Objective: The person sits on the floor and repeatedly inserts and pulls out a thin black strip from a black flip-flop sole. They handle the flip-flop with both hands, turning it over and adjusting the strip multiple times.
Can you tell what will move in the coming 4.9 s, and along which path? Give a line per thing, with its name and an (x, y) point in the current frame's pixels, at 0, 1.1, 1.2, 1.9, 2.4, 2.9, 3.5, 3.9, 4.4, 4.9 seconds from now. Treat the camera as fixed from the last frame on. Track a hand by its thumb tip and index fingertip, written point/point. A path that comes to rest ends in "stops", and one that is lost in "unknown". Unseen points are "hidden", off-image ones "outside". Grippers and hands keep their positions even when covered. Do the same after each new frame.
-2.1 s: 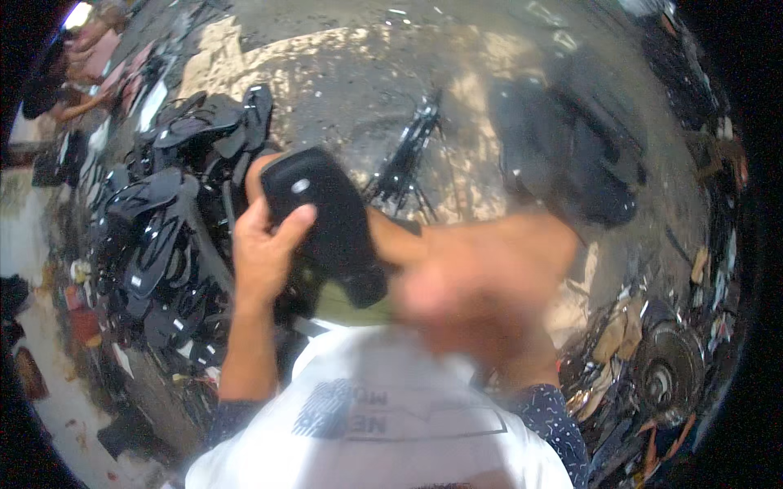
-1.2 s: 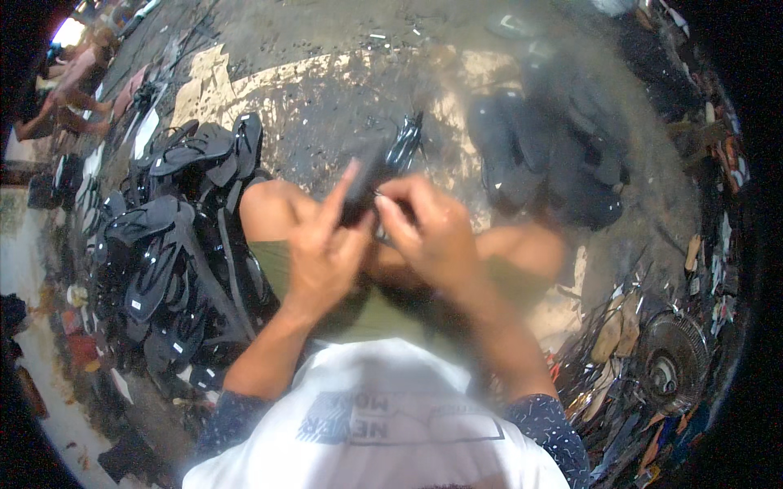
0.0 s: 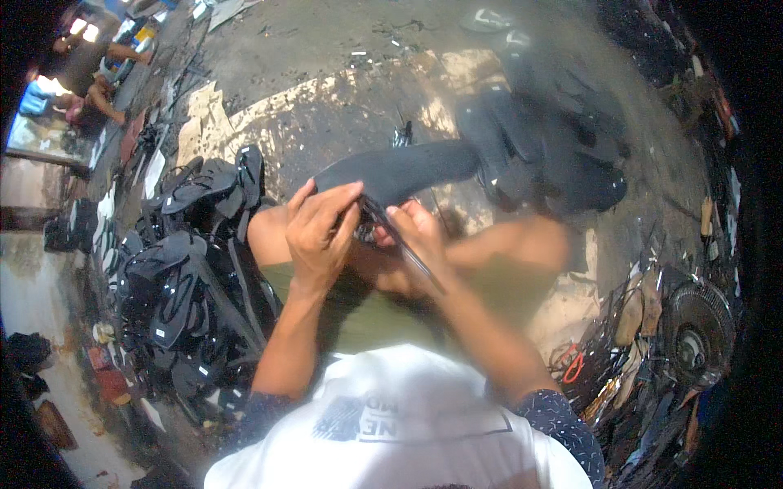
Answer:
black flip-flop sole: (391, 172) (343, 216) (341, 215) (347, 207) (354, 201) (373, 207) (366, 195) (353, 192) (364, 227) (125, 279)
thin black strap pair: (394, 235) (395, 256) (388, 255) (370, 257) (392, 236) (386, 221) (379, 206) (375, 197) (389, 214) hidden
left hand: (354, 211)/(356, 189) (352, 213)/(352, 198) (354, 214)/(353, 200) (363, 220)/(357, 203) (375, 225)/(342, 183) (368, 230)/(365, 197) (366, 224)/(359, 203) (319, 212)/(327, 200) (293, 244)/(307, 226) (262, 265)/(260, 232)
right hand: (389, 210)/(385, 214) (398, 190)/(395, 180) (387, 196)/(381, 188) (369, 207)/(379, 202) (370, 224)/(372, 215) (385, 219)/(394, 215) (382, 219)/(388, 211) (417, 212)/(426, 182) (437, 187)/(439, 179) (478, 165)/(495, 140)

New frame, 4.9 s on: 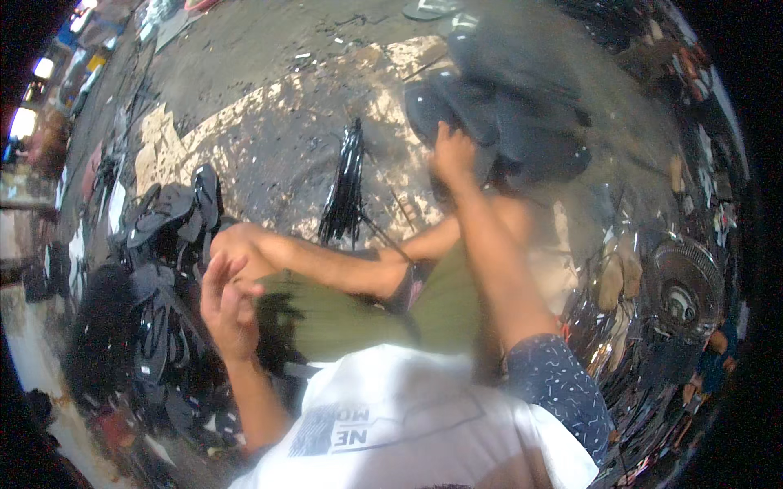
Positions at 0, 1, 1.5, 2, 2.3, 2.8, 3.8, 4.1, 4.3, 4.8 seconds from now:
black flip-flop sole: (100, 324) (205, 439) stops
black flip-flop sole: (462, 169) (279, 322) (279, 322) (279, 322) (279, 322) (271, 311) (273, 222) (291, 201) (297, 202) (289, 191)
thin black strap pair: hidden (346, 184) (325, 198) (284, 228) (291, 223) hidden hidden hidden hidden (292, 90)
left hand: (224, 289)/(218, 254) (254, 231)/(245, 213) (253, 227)/(243, 208) (273, 230)/(258, 197) (275, 231)/(255, 202) (261, 299)/(235, 271) (297, 257)/(277, 219) (311, 239)/(288, 194) (314, 238)/(293, 193) (256, 215)/(250, 196)
right hand: (431, 149)/(446, 122) (346, 164)/(350, 168) (374, 132)/(373, 124) (302, 224)/(286, 208) (302, 242)/(296, 220) (442, 453)/(396, 456) (303, 242)/(313, 232) (318, 223)/(320, 209) (326, 216)/(331, 203) (336, 210)/(311, 225)

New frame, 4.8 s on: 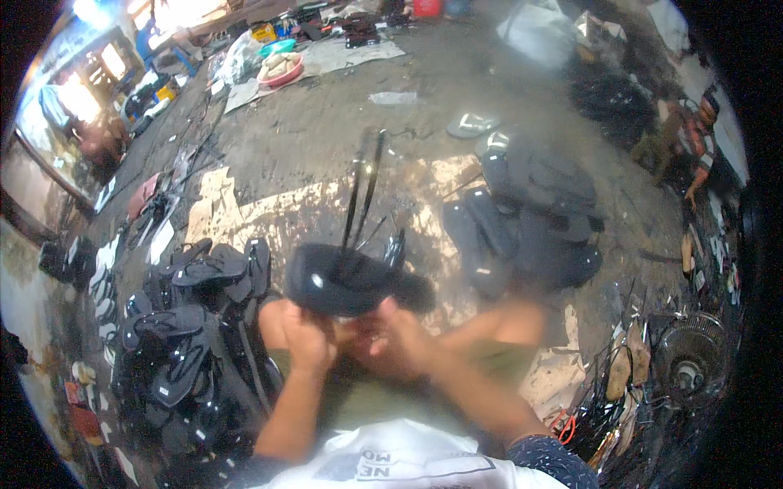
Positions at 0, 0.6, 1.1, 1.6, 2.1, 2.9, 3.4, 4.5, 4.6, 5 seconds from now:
black flip-flop sole: (357, 281) (405, 271) (325, 301) (332, 300) (339, 295) (358, 297) (357, 290) (381, 332) (354, 351) (379, 302)
thin black strap pair: (361, 202) (300, 275) (324, 318) (385, 334) (357, 333) hidden hidden (378, 334) (350, 368) hidden
left hand: (315, 294)/(313, 279) (339, 301)/(324, 276) (322, 272)/(333, 259) (341, 294)/(338, 281) (358, 310)/(351, 295) (360, 319)/(358, 293) (366, 316)/(359, 302) (300, 325)/(305, 306) (332, 344)/(330, 314) (349, 340)/(360, 303)
right hand: (384, 302)/(360, 311) (398, 282)/(392, 306) (404, 299)/(408, 291) (397, 272)/(401, 259) (364, 298)/(373, 291) (373, 309)/(380, 306) (369, 314)/(374, 304) (399, 314)/(396, 298) (378, 341)/(372, 322) (388, 315)/(392, 296)

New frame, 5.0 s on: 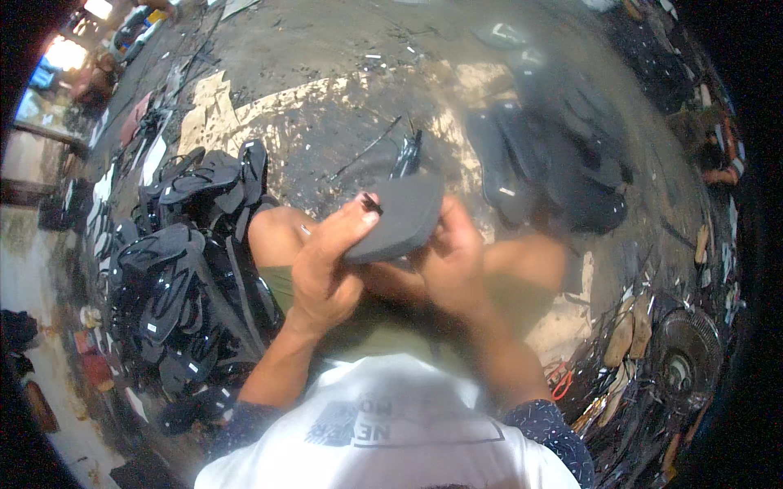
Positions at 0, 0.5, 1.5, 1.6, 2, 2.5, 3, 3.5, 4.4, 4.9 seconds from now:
black flip-flop sole: (396, 220) (200, 242) hidden hidden hidden hidden hidden hidden hidden hidden
black flip-flop sole: (498, 165) (498, 165) (498, 165) (498, 165) (498, 165) (498, 165) (498, 165) (498, 165) (319, 290) (305, 294)
thin black strip: hidden hidden hidden hidden (402, 186) (332, 195) (296, 197) (330, 230) hidden hidden
thin black strip: (368, 148) (368, 148) (368, 148) (368, 148) (368, 148) (368, 148) (338, 143) (337, 210) hidden hidden
left hand: (352, 260)/(370, 217) (182, 225)/(149, 207) (271, 270)/(238, 236) (270, 254)/(243, 224) (339, 197)/(336, 175) (314, 187)/(313, 179) (254, 199)/(259, 182) (311, 223)/(310, 207) (304, 248)/(276, 208) (296, 270)/(286, 251)
right hand: (404, 234)/(411, 210) (458, 151)/(457, 140) (410, 174)/(415, 174) (414, 177)/(418, 179) (405, 166)/(416, 170) (331, 191)/(328, 185) (340, 149)/(341, 142) (345, 222)/(338, 200) (374, 308)/(367, 290) (415, 370)/(398, 348)

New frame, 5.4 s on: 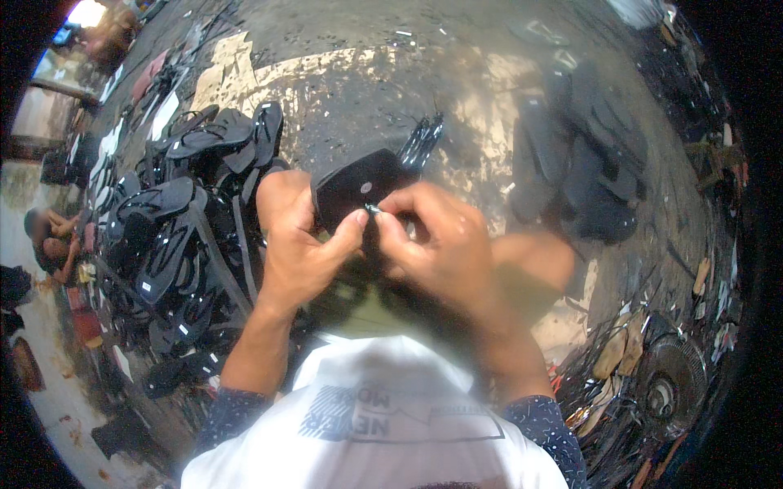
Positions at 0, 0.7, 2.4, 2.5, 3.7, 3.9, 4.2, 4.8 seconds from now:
black flip-flop sole: (361, 189) (384, 179) (439, 176) (439, 174) (362, 180) (363, 180) (359, 176) (395, 184)
thin black strip: (377, 211) hidden (314, 182) (314, 182) (329, 205) (330, 210) (328, 210) hidden
thin black strip: (406, 227) hidden (343, 284) (353, 285) (421, 214) (416, 219) (403, 232) hidden
left hand: (363, 217)/(358, 187) (377, 220)/(368, 166) (324, 175)/(343, 152) (322, 167)/(341, 142) (385, 199)/(379, 177) (386, 200)/(382, 182) (382, 198)/(375, 175) (395, 215)/(394, 178)
right hand: (386, 219)/(397, 209) (395, 197)/(406, 190) (421, 197)/(415, 217) (420, 203)/(412, 217) (407, 187)/(415, 181) (402, 193)/(411, 184) (403, 193)/(412, 185) (401, 213)/(413, 210)

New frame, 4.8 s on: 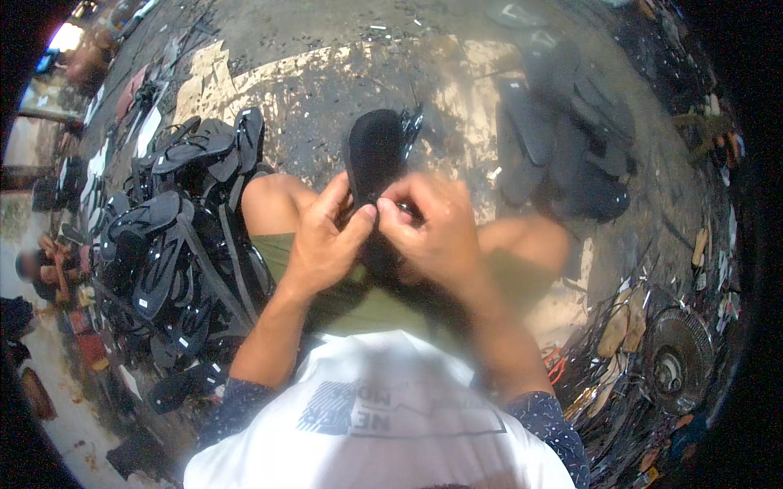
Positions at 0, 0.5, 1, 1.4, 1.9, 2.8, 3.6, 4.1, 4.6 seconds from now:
black flip-flop sole: (374, 177) (375, 170) (362, 167) (375, 160) hidden hidden (190, 348) stops
black flip-flop sole: (519, 177) (519, 177) (519, 177) (519, 177) (519, 177) (309, 270) (317, 281) stops
thin black strip: hidden hidden hidden hidden hidden (414, 171) (335, 216) (342, 211) (349, 173)
thin black strip: hidden hidden hidden hidden hidden hidden (397, 169) (397, 158) (370, 188)
left hand: (377, 209)/(374, 171) (371, 212)/(359, 171) (366, 207)/(351, 176) (380, 208)/(358, 177) (132, 255)/(113, 213) (280, 243)/(266, 212) (276, 194)/(284, 181) (301, 185)/(310, 168) (346, 184)/(349, 159)
right hand: (384, 207)/(396, 202) (379, 199)/(393, 197) (383, 198)/(394, 194) (386, 198)/(395, 188) (545, 158)/(574, 143) (406, 160)/(406, 145) (408, 141)/(408, 144) (434, 116)/(429, 110) (389, 200)/(374, 167)

